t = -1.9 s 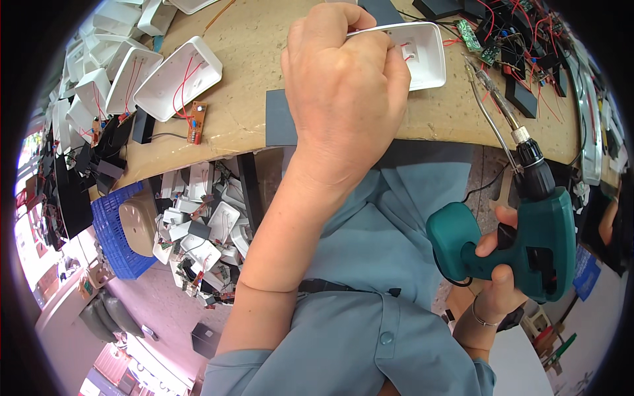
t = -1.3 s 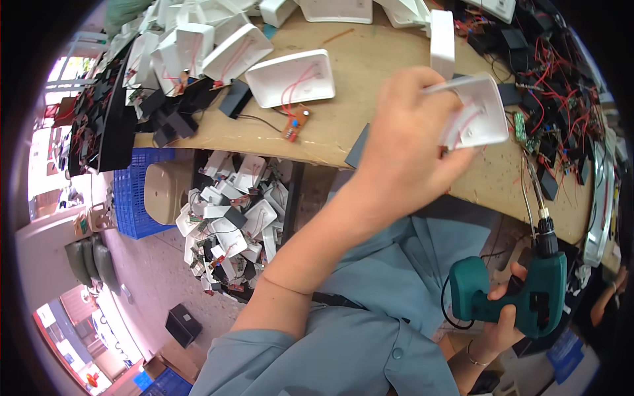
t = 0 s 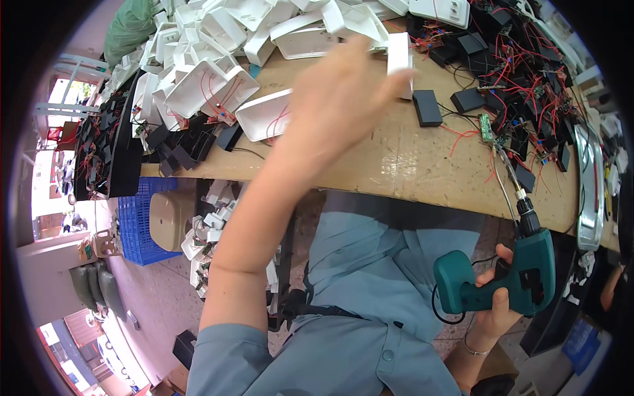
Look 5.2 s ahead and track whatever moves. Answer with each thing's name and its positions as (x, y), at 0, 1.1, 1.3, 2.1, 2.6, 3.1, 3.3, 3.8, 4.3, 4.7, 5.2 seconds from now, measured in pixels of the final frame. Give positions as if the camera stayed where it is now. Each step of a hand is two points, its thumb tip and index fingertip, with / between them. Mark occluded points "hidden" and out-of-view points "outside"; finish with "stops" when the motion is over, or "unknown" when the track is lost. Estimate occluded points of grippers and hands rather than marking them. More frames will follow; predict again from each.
teal soldering gun: (530, 269) (533, 281) (534, 282) (565, 237) (528, 214) (476, 211) (480, 224) (534, 186) (506, 185) (506, 202) (503, 200)
black battery wired to green circuit board: (427, 108) (427, 108) (426, 110) (420, 121) (376, 132) (338, 144) (324, 149) stops
left hand: (386, 72)/(363, 53) (423, 94)/(415, 72) (437, 112)/(427, 98) (435, 108)/(449, 85) (362, 157)/(379, 150) (367, 167)/(382, 141) (408, 184)/(426, 164) (398, 137)/(402, 130) (415, 170)/(425, 165) (418, 190)/(424, 186) (420, 190)/(431, 188)
right hand: (502, 290)/(525, 247) (506, 300)/(529, 257) (508, 301)/(530, 259) (566, 279)/(548, 198) (532, 258)/(499, 170) (449, 250)/(457, 171) (447, 270)/(453, 174) (543, 230)/(504, 146) (512, 218)/(480, 159) (509, 239)/(483, 172) (505, 240)/(472, 180)

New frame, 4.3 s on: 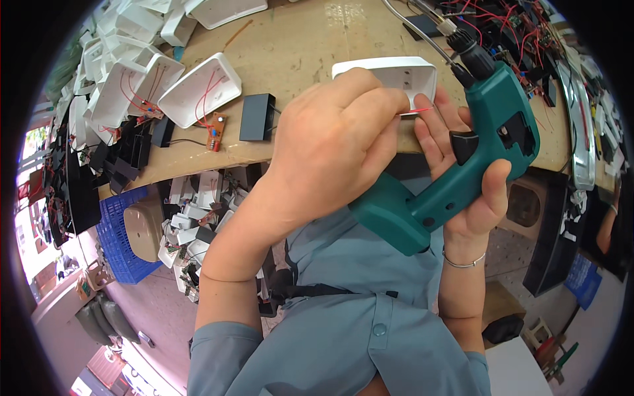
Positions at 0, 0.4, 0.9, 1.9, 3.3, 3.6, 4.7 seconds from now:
teal soldering gun: (500, 124) (502, 145) (499, 143) (539, 177) (522, 240) (518, 226) (507, 190)
left hand: (382, 117)/(393, 109) (390, 140)/(397, 134) (392, 140)/(406, 135) (396, 118)/(395, 110) (384, 87)/(380, 83) (382, 87)/(379, 82) unknown
right hand: (514, 165)/(460, 95) (514, 191)/(467, 110) (509, 191)/(455, 121) (531, 222)/(502, 146) (497, 275)/(496, 213) (494, 260)/(493, 202) (471, 227)/(483, 182)

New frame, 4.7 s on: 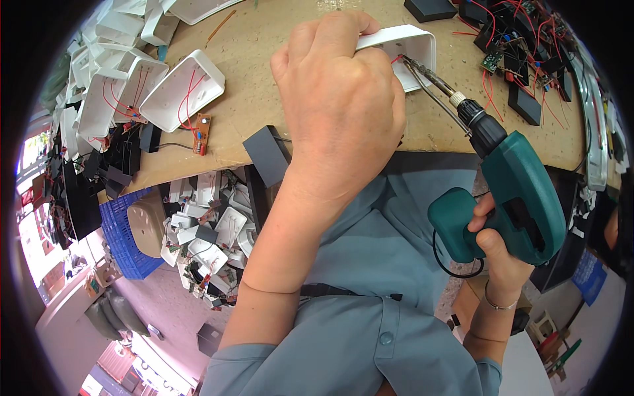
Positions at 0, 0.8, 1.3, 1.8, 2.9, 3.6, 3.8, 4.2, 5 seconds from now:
teal soldering gun: (522, 195) (524, 203) (520, 198) (523, 201) (522, 201) (548, 227) (557, 209) (522, 103) (559, 126)
right hand: (481, 235)/(495, 183) (479, 245)/(499, 182) (470, 239)/(490, 194) (473, 242)/(496, 187) (470, 245)/(494, 185) (506, 270)/(523, 188) (531, 260)/(523, 168) (548, 157)/(474, 82) (570, 187)/(505, 98)

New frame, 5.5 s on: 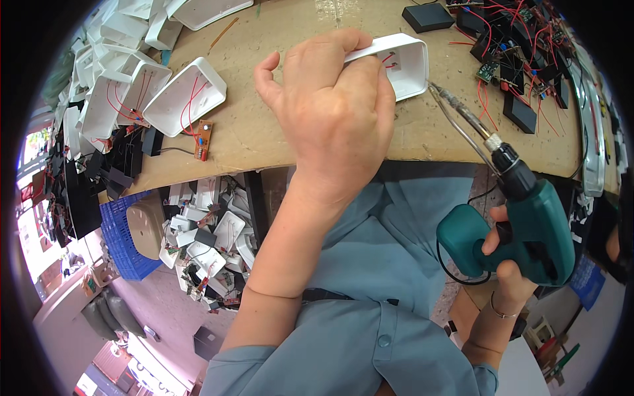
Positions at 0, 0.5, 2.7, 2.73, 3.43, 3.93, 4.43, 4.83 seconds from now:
teal soldering gun: (538, 230) (522, 209) (522, 201) (523, 201) (566, 253) (561, 247) (564, 233) (557, 239)
white plastic housing: (381, 67) (379, 66) (375, 67) (376, 67) (284, 108) (58, 109) (47, 153) (47, 153)
black battery wired to orange circuit board: (152, 141) (152, 141) (152, 141) (152, 141) (152, 141) (152, 141) (165, 138) (181, 135)
left hand: (372, 78)/(370, 74) (372, 74)/(371, 76) (367, 74)/(366, 75) (367, 74)/(366, 75) (313, 100)/(310, 91) (61, 114)/(62, 111) (129, 90)/(111, 79) (208, 94)/(189, 65)
right hand: (509, 273)/(514, 201) (482, 249)/(495, 186) (478, 241)/(500, 175) (478, 242)/(500, 176) (542, 298)/(543, 219) (539, 286)/(538, 213) (544, 275)/(539, 203) (539, 281)/(533, 206)

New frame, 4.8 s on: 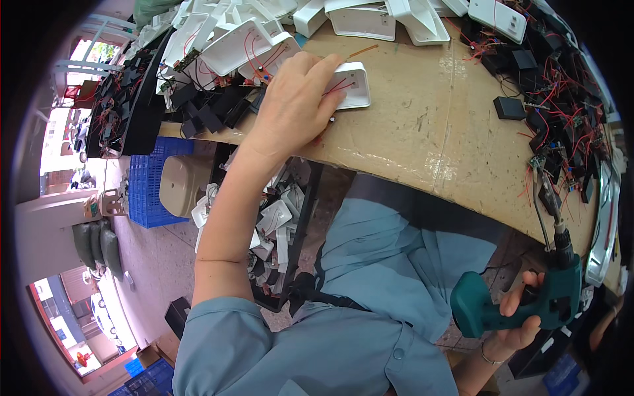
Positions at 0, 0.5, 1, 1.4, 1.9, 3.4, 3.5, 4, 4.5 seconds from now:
teal soldering gun: (555, 295) (549, 216) (535, 191) (538, 187) (543, 180) (502, 284) stops
white plastic housing: (339, 87) (468, 149) (463, 142) (463, 141) (463, 141) (483, 152) (482, 151) (483, 151) hidden
black battery wired to orange circuit board: (313, 113) (347, 123) (359, 132) stops
left hand: (340, 93)/(338, 62) (463, 148)/(478, 104) (436, 137)/(437, 122) (442, 163)/(454, 153) (455, 166)/(468, 159) (464, 149)/(461, 146) stops
right hand: (535, 324)/(542, 269) (545, 252)/(525, 193) (539, 222)/(507, 167) (543, 217)/(511, 165) (548, 209)/(519, 158) (459, 291)/(481, 264) (459, 290)/(481, 264) (459, 290)/(481, 270) (458, 289)/(477, 275)

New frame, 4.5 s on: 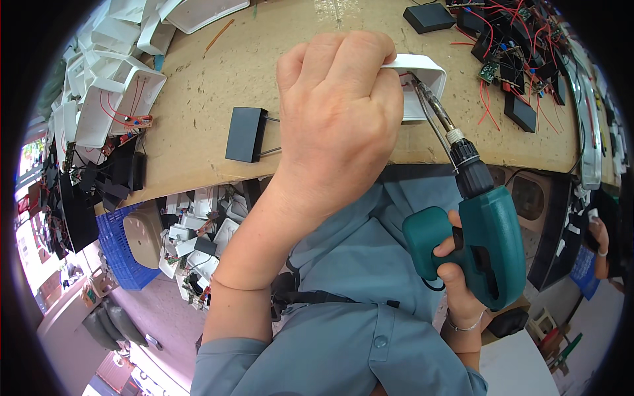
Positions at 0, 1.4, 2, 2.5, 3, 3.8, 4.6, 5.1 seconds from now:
teal soldering gun: (491, 243) (492, 269) (520, 275) (523, 269) (527, 265) (531, 251) (534, 252) (539, 255)
white plastic housing: hidden (400, 85) (378, 75) (391, 81) (388, 67) hidden (50, 156) hidden
right hand: (434, 268)/(454, 238) (436, 296)/(465, 235) (475, 302)/(495, 235) (482, 293)/(504, 230) (485, 290)/(509, 225) (495, 275)/(514, 215) (500, 274)/(524, 217) (509, 277)/(526, 219)

